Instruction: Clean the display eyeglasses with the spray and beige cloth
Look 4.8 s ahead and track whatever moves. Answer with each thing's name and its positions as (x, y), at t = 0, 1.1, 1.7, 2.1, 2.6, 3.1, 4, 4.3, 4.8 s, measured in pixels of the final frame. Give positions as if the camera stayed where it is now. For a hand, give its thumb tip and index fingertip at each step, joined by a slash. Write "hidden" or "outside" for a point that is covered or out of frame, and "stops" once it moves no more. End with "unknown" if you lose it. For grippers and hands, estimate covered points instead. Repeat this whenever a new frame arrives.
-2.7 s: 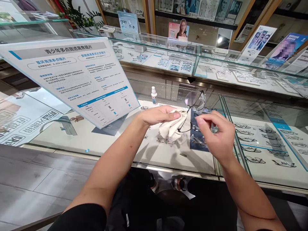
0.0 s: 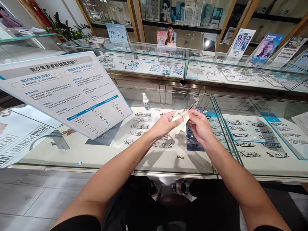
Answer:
beige cleaning cloth: (180, 123) (178, 123) (177, 121) (162, 105) (156, 117) stops
thin black round-rimmed eyeglasses: (188, 111) (187, 112) (187, 111) (200, 102) (200, 100) (194, 102) (182, 115) stops
left hand: (187, 119)/(187, 118) (182, 115)/(183, 121) (180, 110)/(181, 118) (165, 105)/(164, 107) (170, 109)/(171, 101) (174, 112)/(178, 101) (169, 107)/(171, 99) (170, 108)/(172, 104) (173, 110)/(173, 110)
right hand: (186, 113)/(186, 115) (184, 114)/(186, 117) (185, 113)/(188, 116) (198, 104)/(200, 107) (200, 102)/(200, 105) (194, 106)/(194, 108) (183, 122)/(184, 125) stops

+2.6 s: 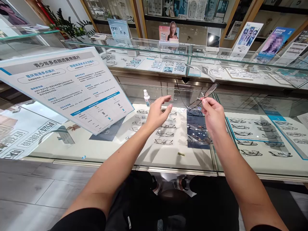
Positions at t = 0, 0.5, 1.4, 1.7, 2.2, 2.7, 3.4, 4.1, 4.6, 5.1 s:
thin black round-rimmed eyeglasses: (201, 98) (195, 99) (183, 112) (182, 112) (181, 113) (182, 111) (179, 106) (175, 106) (199, 111) (200, 108)
left hand: (171, 106)/(171, 97) (174, 108)/(179, 97) (170, 104)/(172, 96) (171, 105)/(173, 101) (173, 107)/(174, 107) (179, 114)/(181, 113) (184, 114)/(181, 116) (177, 108)/(175, 110) (201, 116)/(199, 118) (199, 112)/(198, 111)
right hand: (201, 99)/(201, 102) (195, 103)/(195, 104) (183, 119)/(185, 121) (182, 121)/(184, 123) (182, 120)/(183, 123) (183, 115)/(185, 117) (182, 114)/(181, 114) (172, 127)/(166, 128) (162, 135)/(167, 135) (165, 133)/(169, 131)

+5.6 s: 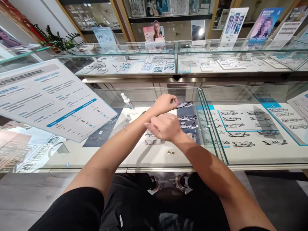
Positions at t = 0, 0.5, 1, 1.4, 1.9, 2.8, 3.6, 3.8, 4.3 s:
dark-framed eyeglasses with tag: (176, 105) (148, 110) (154, 113) (156, 116) (153, 115) (156, 119) (138, 102) (138, 102) (156, 109)
left hand: (176, 106)/(176, 106) (141, 112)/(141, 113) (142, 116)/(145, 116) (146, 120)/(147, 121) (144, 118)/(144, 120) (147, 123)/(147, 124) (130, 105)/(133, 108) (130, 105)/(133, 107) (144, 119)/(146, 118)
right hand: (142, 125)/(154, 128) (160, 110)/(171, 119) (150, 119)/(154, 119) (148, 120)/(154, 121) (164, 108)/(166, 108) (152, 118)/(155, 119) (160, 107)/(168, 111) (162, 106)/(169, 107) (145, 123)/(146, 112)

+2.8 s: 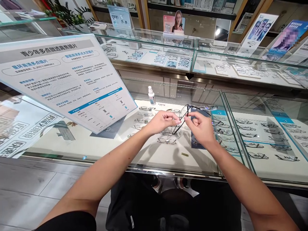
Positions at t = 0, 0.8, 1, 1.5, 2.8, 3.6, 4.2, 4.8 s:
dark-framed eyeglasses with tag: (182, 119) (166, 98) (166, 98) (184, 108) (186, 112) (185, 117) (179, 122) (188, 116)
small white spray bottle: (152, 96) (152, 96) (152, 96) (152, 96) (150, 95) (165, 117) (167, 121) (170, 120)
left hand: (183, 124)/(178, 124) (167, 101)/(165, 104) (168, 101)/(166, 103) (182, 118)/(180, 118) (155, 100)/(153, 97) (157, 98)/(167, 121) (171, 110)/(171, 126) (175, 113)/(171, 128)
right hand: (185, 118)/(186, 119) (196, 108)/(201, 113) (199, 107)/(204, 109) (177, 123)/(179, 110) (182, 122)/(178, 121) (185, 121)/(177, 124) (181, 125)/(172, 132) (188, 117)/(179, 122)

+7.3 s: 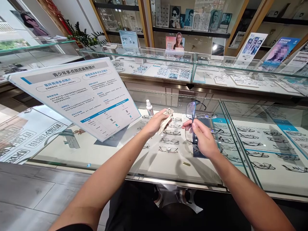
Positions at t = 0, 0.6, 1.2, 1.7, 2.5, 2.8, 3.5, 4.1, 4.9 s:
beige cleaning cloth: (166, 120) (170, 125) (175, 126) (177, 138) (171, 121) (170, 123) (179, 121) (181, 119) (184, 118)
dark-framed eyeglasses with tag: (192, 121) (188, 123) (200, 116) (197, 117) (187, 124) (184, 127) (183, 129) stops
left hand: (170, 116)/(170, 116) (174, 114)/(175, 122) (180, 126)/(179, 127) (181, 133)/(181, 135) (175, 115)/(174, 120) (177, 118)/(172, 119) (179, 120)/(173, 126) (179, 120)/(178, 127) (173, 116)/(184, 126)
right hand: (192, 122)/(184, 126) (188, 125)/(180, 131) (201, 116)/(192, 120) (198, 117)/(189, 122) (188, 124)/(181, 132) (183, 128)/(178, 137) (182, 131)/(176, 140) (181, 132)/(176, 141) (183, 129)/(178, 139)

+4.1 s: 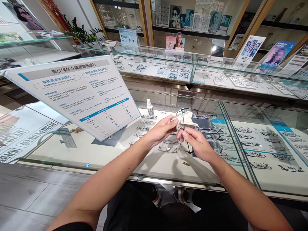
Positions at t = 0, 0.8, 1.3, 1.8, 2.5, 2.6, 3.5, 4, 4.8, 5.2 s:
beige cleaning cloth: (184, 119) (187, 118) (182, 115) (181, 117) (182, 123) (182, 123) (181, 120) (181, 122) (181, 123) (177, 121)
left hand: (181, 120)/(179, 127) (175, 116)/(185, 126) (172, 112)/(181, 112) (176, 120)/(179, 110) (183, 120)/(178, 134) (181, 119)/(177, 136) (182, 123)/(183, 123) (175, 114)/(183, 122) (183, 124)/(182, 128) (178, 118)/(181, 126)
right hand: (183, 132)/(177, 141) (185, 129)/(179, 139) (189, 127)/(183, 135) (187, 128)/(181, 135) (179, 132)/(172, 141) (178, 134)/(172, 141) (181, 129)/(176, 139) (183, 128)/(177, 137) (180, 132)/(175, 142) (178, 133)/(173, 143)

